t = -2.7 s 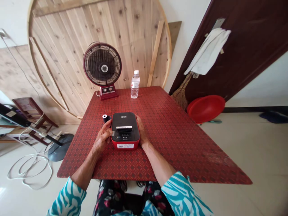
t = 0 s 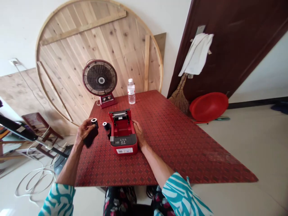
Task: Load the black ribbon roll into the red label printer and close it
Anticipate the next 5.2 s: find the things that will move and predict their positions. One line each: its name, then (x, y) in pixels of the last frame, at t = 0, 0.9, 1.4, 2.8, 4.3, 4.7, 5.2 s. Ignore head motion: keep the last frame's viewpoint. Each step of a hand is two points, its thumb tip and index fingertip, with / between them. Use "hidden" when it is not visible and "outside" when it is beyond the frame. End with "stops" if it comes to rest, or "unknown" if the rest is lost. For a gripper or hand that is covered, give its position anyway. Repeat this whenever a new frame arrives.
black ribbon roll with white core: (94, 124) hidden hidden (100, 133) stops
black ribbon roll with white core: (106, 126) (105, 125) (118, 128) (123, 131) stops
left hand: (97, 126)/(96, 121) (105, 127)/(105, 125) (117, 131)/(117, 124) (119, 140)/(122, 138) (109, 137)/(109, 130) (112, 138)/(110, 130) (112, 139)/(113, 132)
right hand: (134, 124)/(131, 121) (134, 124)/(131, 121) (134, 124)/(130, 121) (135, 112)/(128, 113) (135, 125)/(132, 122) stops

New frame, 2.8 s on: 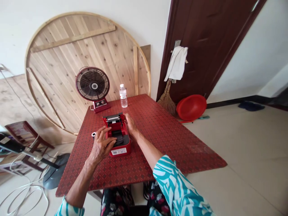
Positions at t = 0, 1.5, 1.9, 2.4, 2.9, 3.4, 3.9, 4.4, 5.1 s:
left hand: (114, 140)/(116, 139) (104, 138)/(104, 132) (107, 139)/(105, 131) (107, 140)/(108, 134) (108, 140)/(109, 134) (108, 141)/(107, 133) (106, 132)/(107, 129) (113, 131)/(117, 131) (115, 134)/(121, 131)
right hand: (127, 114)/(121, 114) (129, 126)/(125, 123) stops

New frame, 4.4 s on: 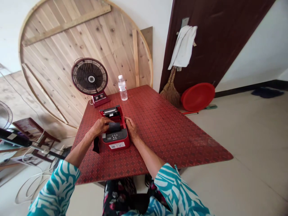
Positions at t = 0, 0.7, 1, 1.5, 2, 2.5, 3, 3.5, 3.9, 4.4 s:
black ribbon roll with white core: (91, 131) (91, 131) (91, 131) (91, 131) (91, 131) (91, 132) (104, 124) (115, 127) (115, 129) (114, 130)
black ribbon roll with white core: (114, 127) (115, 127) (115, 128) (93, 117) (99, 123) stops
left hand: (111, 126)/(115, 126) (113, 129)/(119, 126) (115, 128)/(120, 125) (94, 118)/(93, 114) (99, 124)/(96, 120) (96, 135)/(95, 130) (104, 128)/(105, 121) (109, 131)/(117, 129) (113, 130)/(115, 131) (112, 135)/(114, 134)
right hand: (127, 120)/(124, 118) (126, 121)/(123, 119) (126, 121)/(123, 119) (126, 121)/(123, 119) (126, 121)/(123, 119) (126, 122)/(123, 119) (126, 122)/(123, 119) (126, 121)/(123, 119) (126, 122)/(123, 119) (124, 111)/(119, 112)

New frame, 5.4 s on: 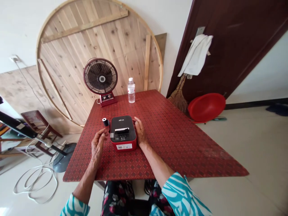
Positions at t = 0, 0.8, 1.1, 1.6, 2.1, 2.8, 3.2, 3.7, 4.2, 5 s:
black ribbon roll with white core: (123, 130) (123, 130) (123, 130) (123, 130) (123, 130) (123, 130) (123, 130) (123, 127) (123, 129) (99, 134)
left hand: (104, 134)/(105, 129) (109, 131)/(110, 126) (108, 132)/(110, 126) (111, 132)/(112, 125) (111, 132)/(112, 125) (113, 134)/(114, 125) (113, 134)/(112, 126) (118, 126)/(127, 125) (122, 131)/(126, 130) (100, 135)/(99, 132)

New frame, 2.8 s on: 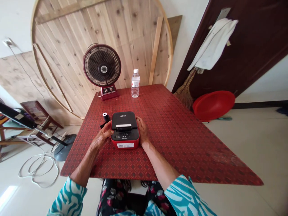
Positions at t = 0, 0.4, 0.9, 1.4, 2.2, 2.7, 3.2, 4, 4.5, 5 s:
black ribbon roll with white core: (124, 127) (124, 127) (125, 124) (125, 125) (98, 131) stops
black ribbon roll with white core: (106, 116) (106, 116) (106, 116) (106, 116) (106, 116) (106, 116) (101, 115) (124, 122) stops
left hand: (114, 131)/(114, 121) (113, 131)/(112, 121) (119, 123)/(128, 122) (123, 127)/(127, 126) (100, 131)/(98, 127) (103, 120)/(103, 115) (102, 117)/(103, 112) (123, 125)/(125, 120) (126, 125)/(129, 125) (122, 135)/(126, 133)
right hand: (137, 120)/(134, 117) (138, 119)/(134, 116) (137, 119)/(133, 116) (137, 119)/(133, 116) (137, 120)/(134, 117) (137, 120)/(134, 117) (136, 120)/(133, 116) (136, 120)/(132, 116) (136, 119)/(132, 116) (136, 104)/(131, 102)

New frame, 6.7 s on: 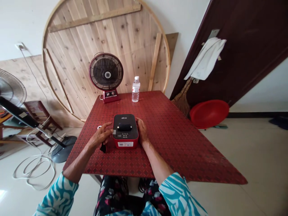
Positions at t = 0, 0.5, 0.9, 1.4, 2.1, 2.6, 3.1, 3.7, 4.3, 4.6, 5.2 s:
black ribbon roll with white core: (99, 128) (99, 128) (99, 128) (99, 128) (99, 128) (99, 128) (99, 128) (99, 128) (102, 130) (117, 119) (125, 126)
black ribbon roll with white core: (125, 125) (125, 125) (125, 125) (125, 125) (125, 125) (124, 125) (125, 120) (106, 120) stops
left hand: (114, 129)/(112, 123) (115, 130)/(113, 123) (115, 131)/(113, 122) (114, 130)/(112, 123) (123, 122)/(125, 120) (124, 127)/(127, 128) (122, 123)/(125, 114) (106, 121)/(106, 116) (103, 132)/(102, 128) (113, 124)/(115, 116) (124, 128)/(128, 127)

